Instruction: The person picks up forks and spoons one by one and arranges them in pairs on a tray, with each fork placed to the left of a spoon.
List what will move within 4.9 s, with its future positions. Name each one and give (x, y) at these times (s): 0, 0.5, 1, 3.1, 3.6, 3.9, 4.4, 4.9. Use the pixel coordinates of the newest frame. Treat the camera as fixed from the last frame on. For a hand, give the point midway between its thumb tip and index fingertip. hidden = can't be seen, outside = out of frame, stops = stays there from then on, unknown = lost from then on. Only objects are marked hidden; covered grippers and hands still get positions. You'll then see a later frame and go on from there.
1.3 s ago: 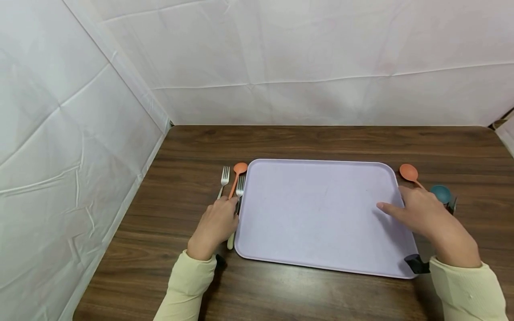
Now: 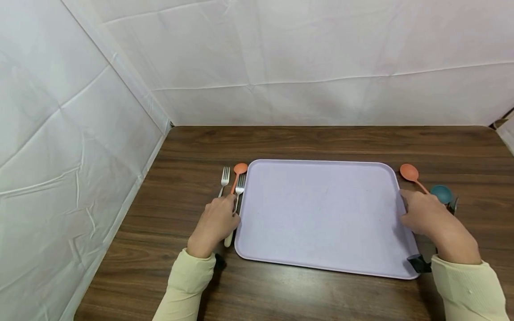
fork with yellow handle: (235, 210) (238, 208) (241, 207) hidden (248, 208) stops

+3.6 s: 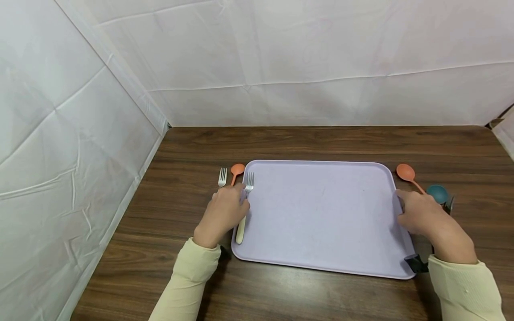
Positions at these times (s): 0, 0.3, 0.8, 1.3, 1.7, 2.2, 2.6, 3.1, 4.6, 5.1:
orange spoon: (230, 193) (230, 193) (230, 193) (230, 193) (231, 193) (231, 193) (229, 192) (231, 190) (241, 192) (245, 196)
left hand: (247, 194) (244, 189) (240, 188) (239, 188) (238, 193) (234, 194) (231, 196) (235, 189) (247, 190) (251, 192)

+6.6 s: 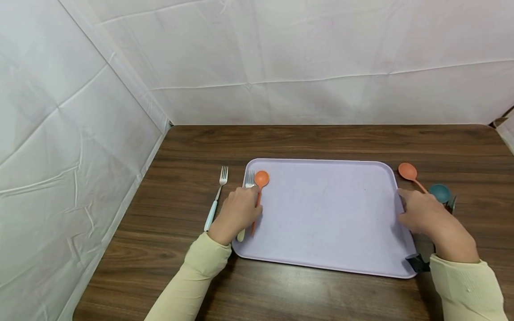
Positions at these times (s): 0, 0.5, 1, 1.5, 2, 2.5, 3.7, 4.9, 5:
left hand: (258, 202) (261, 204) (260, 198) (256, 194) (250, 193) (247, 192) (235, 194) (224, 200) (224, 200)

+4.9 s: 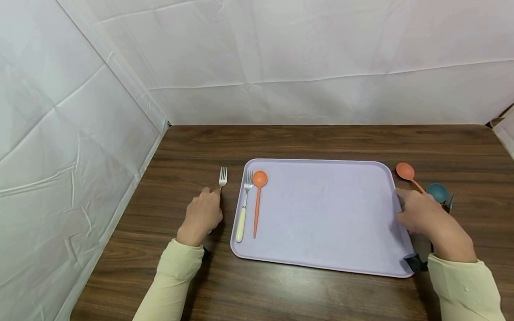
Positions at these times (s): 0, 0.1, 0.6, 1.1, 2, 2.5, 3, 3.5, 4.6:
fork with light blue handle: (217, 199) (218, 199) (220, 198) (223, 199) (233, 200) (239, 201) (243, 202) (248, 203) (255, 204)
left hand: (222, 200) (222, 200) (225, 198) (230, 196) (241, 197) (245, 197) (250, 198) (254, 201) (260, 202)

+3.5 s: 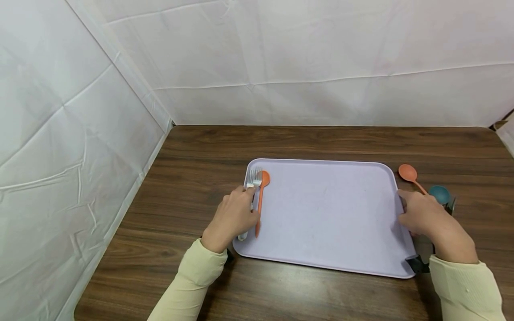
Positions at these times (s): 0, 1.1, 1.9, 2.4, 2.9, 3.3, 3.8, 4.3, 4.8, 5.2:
fork with light blue handle: (251, 202) (258, 203) (266, 203) (272, 203) (278, 206) (282, 207) (288, 208) (291, 209) stops
left hand: (257, 200) (263, 202) (268, 204) (273, 208) (278, 209) (283, 210) (289, 211) (291, 214) (289, 212) (288, 219)

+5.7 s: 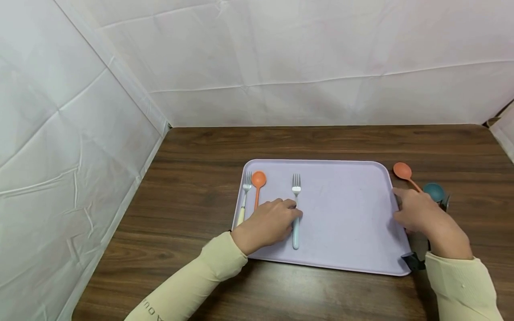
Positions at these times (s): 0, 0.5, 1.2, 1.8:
left hand: (293, 219) (290, 211) (280, 206) (273, 201)

